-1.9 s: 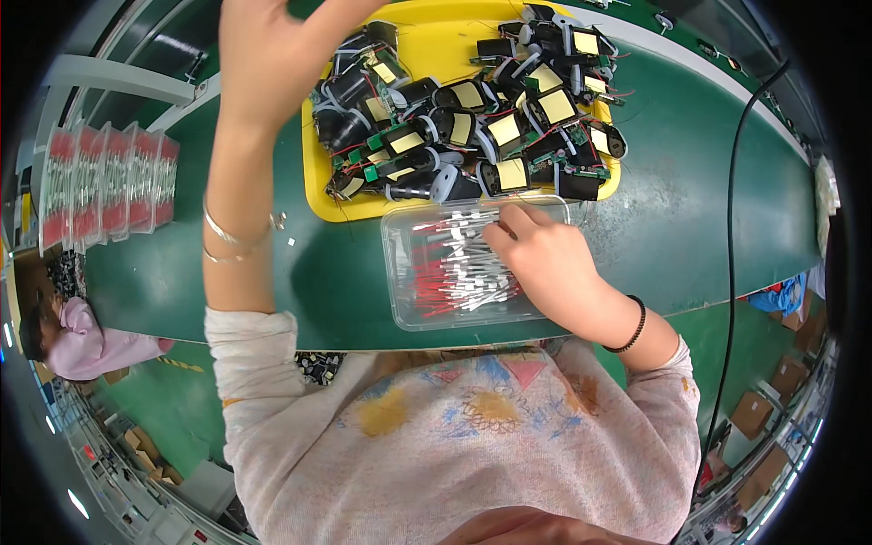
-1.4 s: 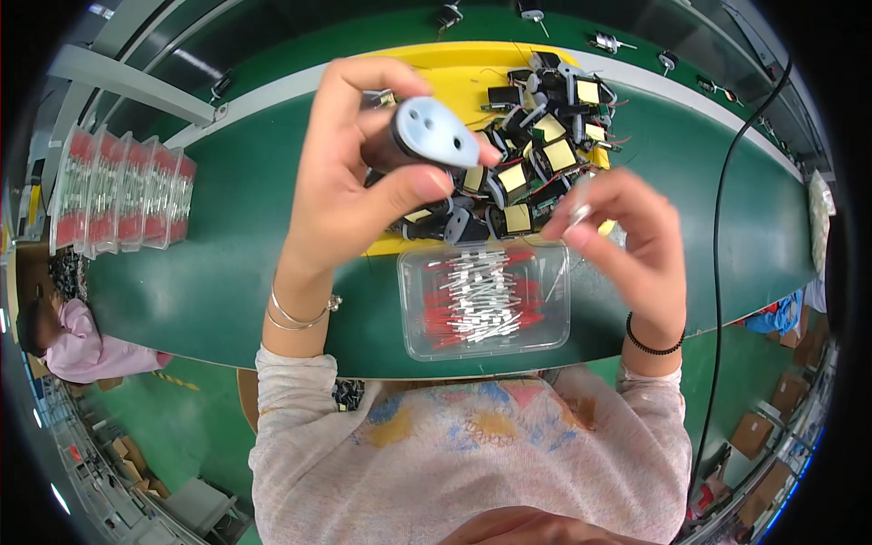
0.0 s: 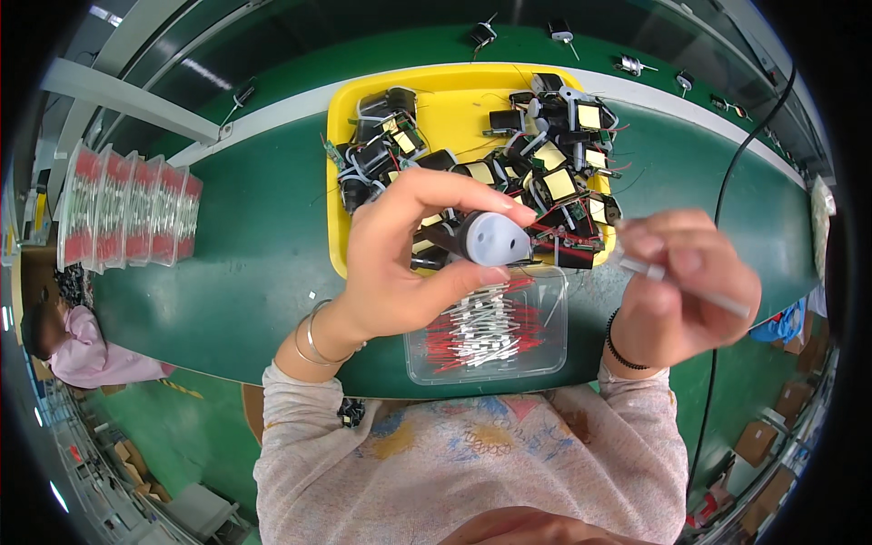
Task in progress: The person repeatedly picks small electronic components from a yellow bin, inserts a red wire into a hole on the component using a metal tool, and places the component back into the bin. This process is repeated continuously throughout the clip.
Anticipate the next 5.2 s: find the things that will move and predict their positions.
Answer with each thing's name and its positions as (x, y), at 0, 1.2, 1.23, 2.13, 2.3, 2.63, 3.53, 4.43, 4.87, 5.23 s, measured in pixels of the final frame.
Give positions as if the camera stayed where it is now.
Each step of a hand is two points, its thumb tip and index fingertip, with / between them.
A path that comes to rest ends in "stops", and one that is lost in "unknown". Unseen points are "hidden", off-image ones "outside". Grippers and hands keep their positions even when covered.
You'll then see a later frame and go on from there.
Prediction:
black component with grey cap: (485, 238) (492, 262) (493, 262) (491, 265) (491, 263) (490, 265) (487, 238) (471, 286) (439, 188) (443, 180)
metal probe with red wires: (661, 277) (634, 301) (637, 302) (613, 334) (613, 329) (609, 341) (553, 237) (540, 303) (515, 140) (517, 138)
left hand: (505, 278)/(488, 199) (497, 278)/(481, 228) (496, 277)/(481, 228) (481, 266)/(480, 233) (483, 262)/(481, 230) (485, 268)/(475, 230) (487, 261)/(469, 215) (492, 284)/(481, 250) (448, 200)/(426, 180) (454, 193)/(431, 174)
right hand: (635, 290)/(676, 246) (566, 314)/(631, 283) (565, 313)/(632, 283) (546, 332)/(611, 328) (546, 331)/(610, 326) (539, 334)/(602, 333) (559, 254)/(564, 235) (542, 275)/(548, 280) (504, 133)/(502, 116) (513, 133)/(511, 109)

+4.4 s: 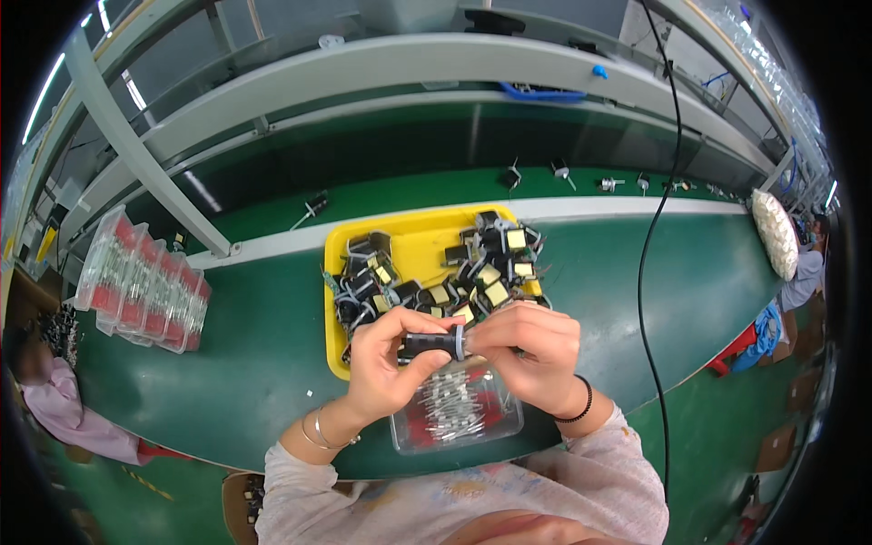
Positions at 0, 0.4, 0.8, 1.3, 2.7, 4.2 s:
black component with grey cap: (433, 343) (409, 295) (411, 288) (380, 180) (463, 182) (463, 182)
metal probe with red wires: (471, 343) (445, 265) (449, 261) (398, 179) (471, 175) (471, 175)
black component with grey cap: hidden hidden hidden hidden (453, 277) (442, 313)
metal probe with red wires: hidden hidden hidden hidden (498, 265) (577, 266)
left hand: (448, 352)/(439, 331) (418, 302)/(404, 291) (421, 298)/(407, 288) (396, 180)/(387, 170) (451, 297)/(457, 257) (441, 318)/(457, 305)
right hand: (480, 342)/(480, 339) (445, 259)/(444, 250) (451, 259)/(450, 245) (571, 243)/(584, 219) (506, 283)/(486, 288) (552, 283)/(560, 260)

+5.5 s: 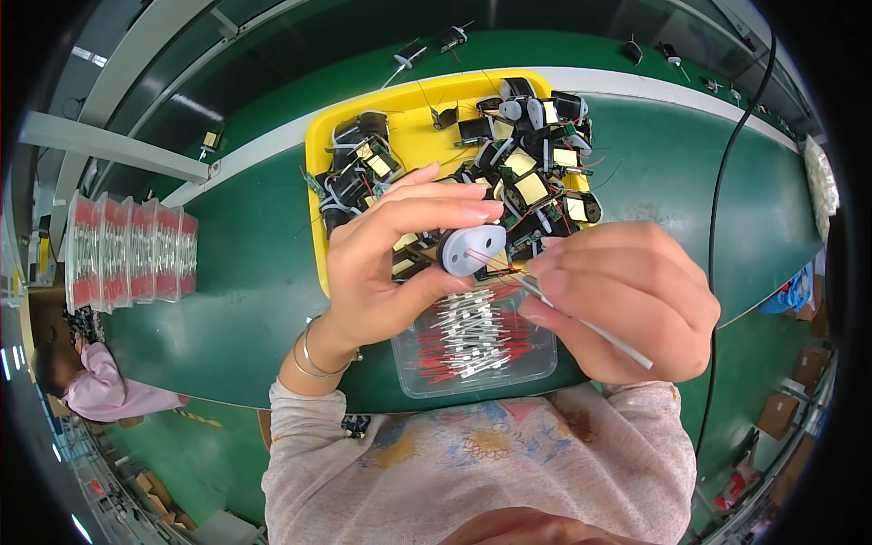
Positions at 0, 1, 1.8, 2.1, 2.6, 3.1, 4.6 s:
black component with grey cap: (465, 249) (445, 275) (439, 166) (413, 84) (361, 59) stops
metal probe with red wires: (561, 305) (499, 270) (493, 122) (452, 43) (389, 47) stops
black component with grey cap: (444, 117) (444, 117) (444, 117) (444, 117) (444, 117) (406, 71) (469, 280)
left hand: (475, 282)/(473, 212) (467, 300)/(440, 266) (435, 181)/(411, 180) (411, 71)/(398, 77) (400, 115)/(419, 122) (393, 109)/(390, 73) (485, 342)/(488, 272)
right hand: (525, 304)/(560, 280) (513, 287)/(505, 245) (462, 137)/(460, 126) (546, 81)/(555, 39) (526, 271)/(519, 242) (471, 341)/(467, 332) (516, 233)/(516, 192)

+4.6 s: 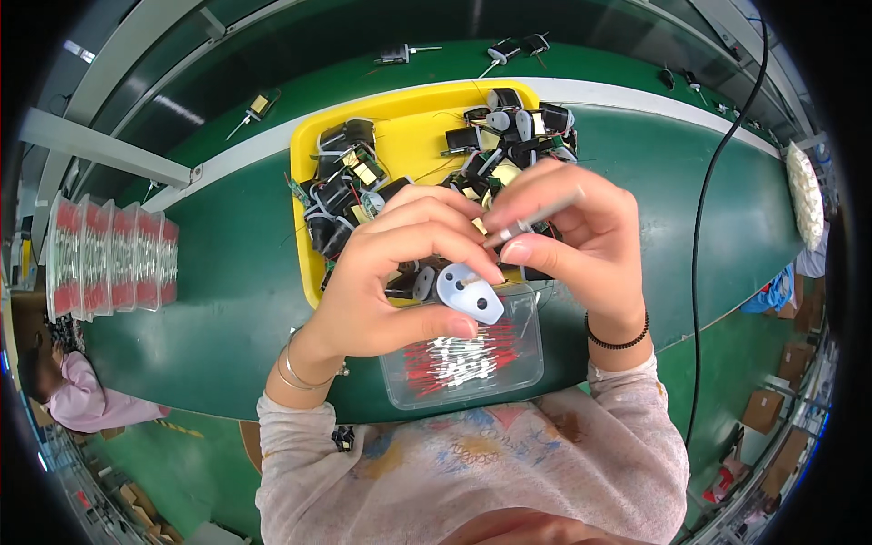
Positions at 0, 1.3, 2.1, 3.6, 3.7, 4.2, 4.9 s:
black component with grey cap: (463, 290) (648, 308) (505, 296) (506, 288) (507, 287) (487, 278) (473, 279)
metal probe with red wires: (529, 222) (791, 397) (662, 289) (586, 298) (588, 297) (546, 279) (527, 278)
left hand: (481, 351)/(483, 282) (621, 362)/(645, 268) (522, 321)/(495, 261) (502, 291)/(485, 250) (502, 294)/(484, 250) (488, 302)/(464, 263) (486, 285)/(467, 259)
right hand: (512, 244)/(514, 204) (769, 422)/(785, 402) (614, 286)/(650, 256) (536, 304)/(563, 289) (538, 302)/(563, 286) (547, 293)/(547, 267) (537, 257)/(532, 247)

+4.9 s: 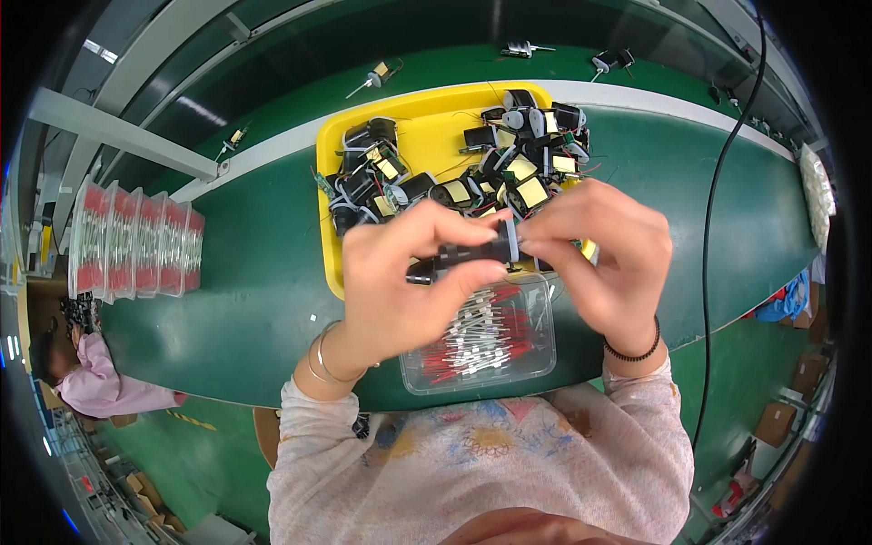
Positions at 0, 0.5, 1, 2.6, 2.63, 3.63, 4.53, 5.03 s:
black component with grey cap: (480, 248) (446, 184) (436, 50) (465, 52) stops
metal probe with red wires: (526, 243) (510, 136) (468, 39) hidden hidden (474, 38) stops
black component with grey cap: hidden hidden hidden (348, 215) (353, 217) (469, 301) (475, 253) (467, 251)
metal probe with red wires: hidden hidden hidden (508, 219) (509, 215) (550, 242) (575, 281) (552, 295)
left hand: (496, 265)/(477, 239) (459, 192)/(440, 170) (445, 53)/(436, 45) (368, 263)/(328, 161) (376, 263)/(347, 167) (475, 370)/(490, 285) (484, 262)/(481, 221) (469, 257)/(470, 222)
right hand: (543, 238)/(537, 226) (503, 149)/(501, 123) (654, 129)/(670, 84) (504, 242)/(494, 221) (510, 231)/(501, 210) (523, 264)/(524, 238) (532, 293)/(574, 259) (528, 301)/(562, 276)

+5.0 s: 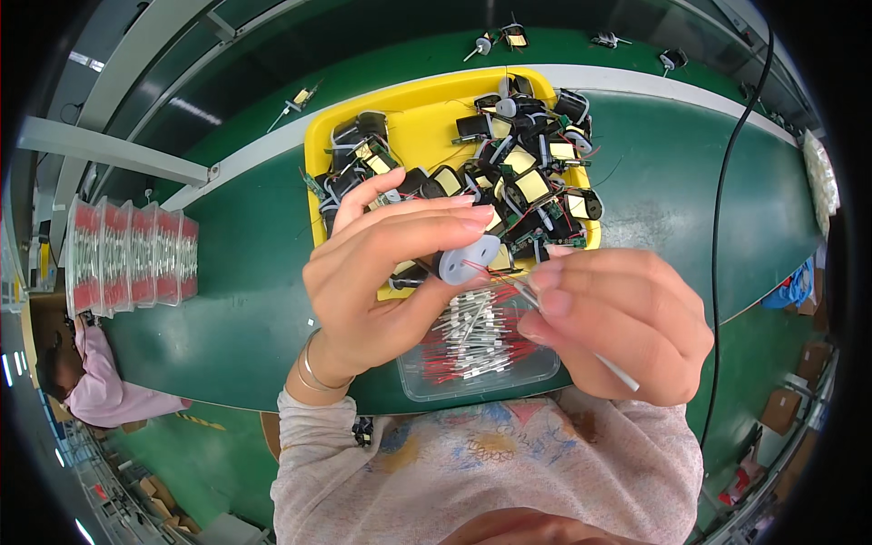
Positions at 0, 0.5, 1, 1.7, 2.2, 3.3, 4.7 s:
black component with grey cap: (459, 260) (454, 260) (453, 261) (453, 273) (457, 268) (431, 211) (431, 65)
metal probe with red wires: (552, 313) (550, 321) (532, 312) (529, 282) (514, 266) (501, 161) hidden
left hand: (462, 264)/(459, 230) (475, 264)/(463, 229) (457, 264)/(450, 232) (481, 287)/(471, 229) (474, 288)/(454, 257) (444, 230)/(420, 207) (497, 111)/(512, 90)
right hand: (526, 317)/(562, 296) (519, 334)/(561, 307) (511, 329)/(548, 312) (509, 295)/(512, 266) (537, 288)/(531, 265) (500, 166)/(502, 140) (479, 349)/(467, 339)

